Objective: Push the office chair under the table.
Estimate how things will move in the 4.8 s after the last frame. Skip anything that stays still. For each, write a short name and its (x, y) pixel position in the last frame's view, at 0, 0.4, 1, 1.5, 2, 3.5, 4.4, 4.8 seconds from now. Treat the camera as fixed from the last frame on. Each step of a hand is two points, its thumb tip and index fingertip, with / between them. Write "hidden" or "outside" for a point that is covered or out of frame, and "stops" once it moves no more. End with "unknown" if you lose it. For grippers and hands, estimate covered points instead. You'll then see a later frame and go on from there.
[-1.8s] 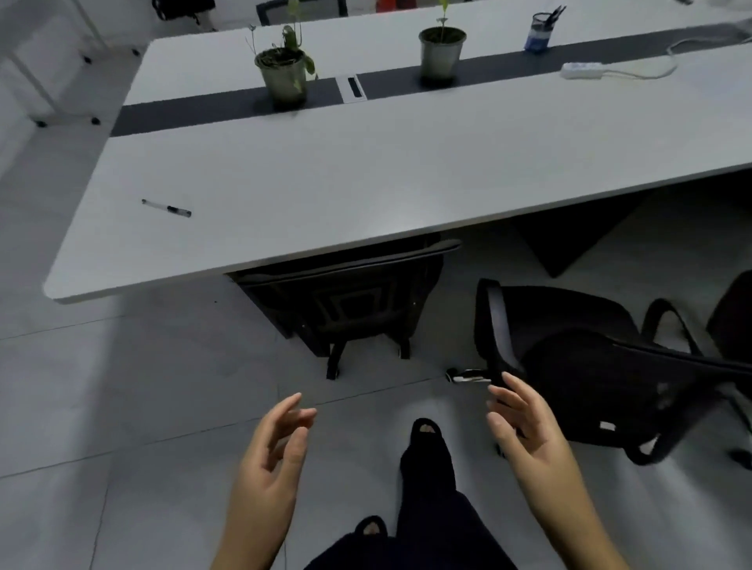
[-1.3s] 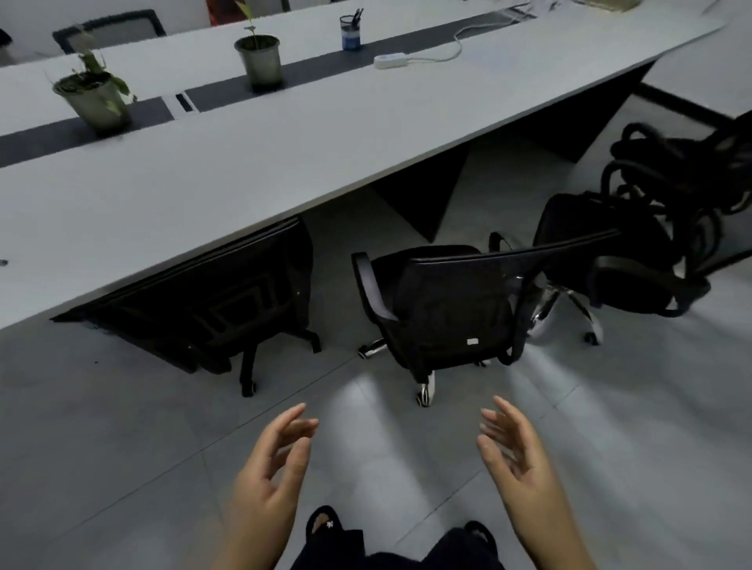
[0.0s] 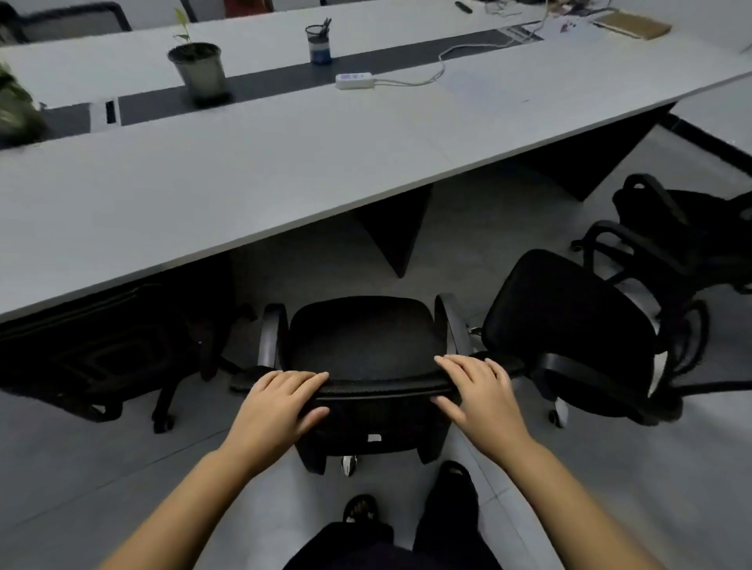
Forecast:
black mesh office chair: (367, 376) (364, 360) (366, 315) (374, 294) (366, 269) (385, 252) stops
left hand: (329, 396)/(322, 375) (355, 354)/(338, 361) (347, 275)/(328, 279) (354, 232)/(335, 241) (343, 207)/(328, 215) (376, 258)/(376, 236) outside outside
right hand: (437, 397)/(439, 366) (446, 336)/(445, 329) (430, 254)/(429, 251) (426, 215)/(427, 214) (410, 199)/(408, 189) (497, 256)/(505, 233) outside outside

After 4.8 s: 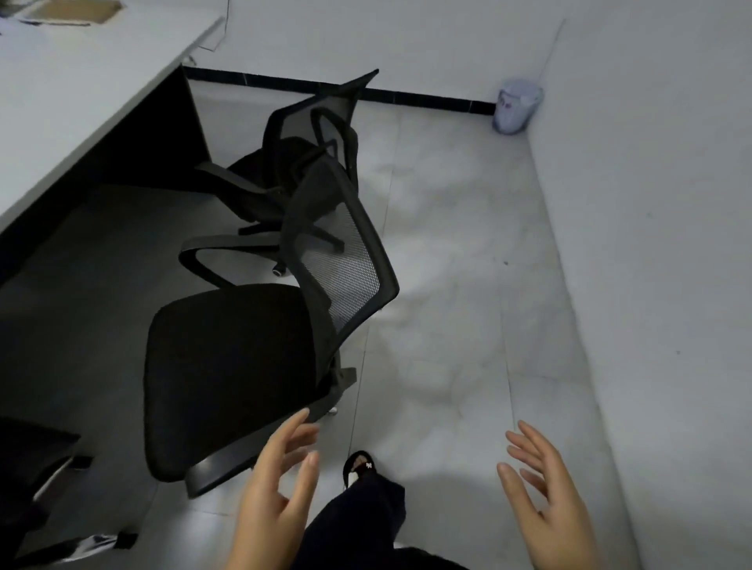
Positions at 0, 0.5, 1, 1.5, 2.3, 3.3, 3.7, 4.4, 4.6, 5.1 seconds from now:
black mesh office chair: (270, 347) (270, 347) (270, 347) (285, 341) (244, 336) (166, 287) (137, 289) (107, 299) (108, 297) (85, 294)
left hand: (323, 455)/(321, 415) (299, 296)/(293, 256) (358, 235)/(339, 215) (385, 244)/(369, 257) (297, 330)/(272, 310) (144, 280)/(125, 260) (86, 274)/(66, 255) (6, 278)/outside outside (0, 197)/outside
right hand: (500, 481)/(511, 428) (428, 256)/(427, 223) (366, 168)/(348, 160) (352, 202)/(335, 201) (338, 241)/(313, 234) (211, 185)/(181, 185) (151, 177)/(123, 179) (92, 177)/(57, 181) (98, 178)/(64, 181) (65, 139)/(25, 113)

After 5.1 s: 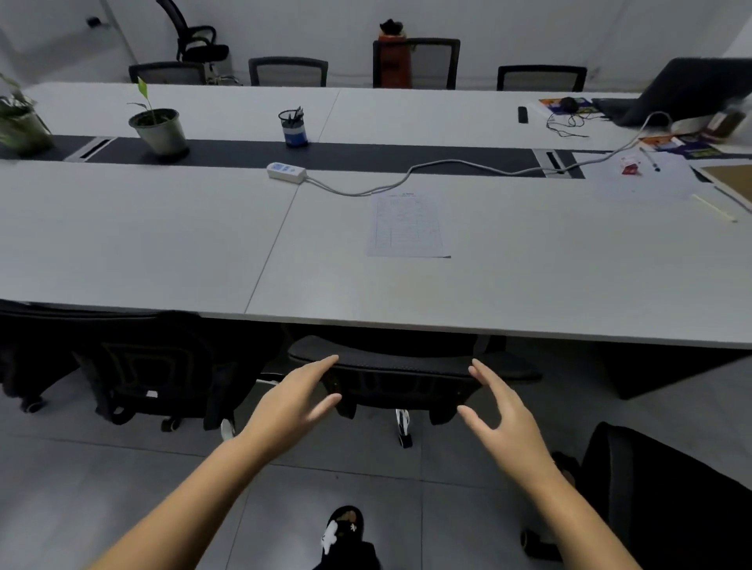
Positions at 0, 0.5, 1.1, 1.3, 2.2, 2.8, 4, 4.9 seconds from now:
black mesh office chair: (670, 499) (670, 499) (670, 499) (670, 499) (670, 499) outside outside outside
left hand: (343, 394)/(336, 350) outside/(314, 525) outside outside unknown
right hand: (459, 406)/(470, 357) outside outside unknown

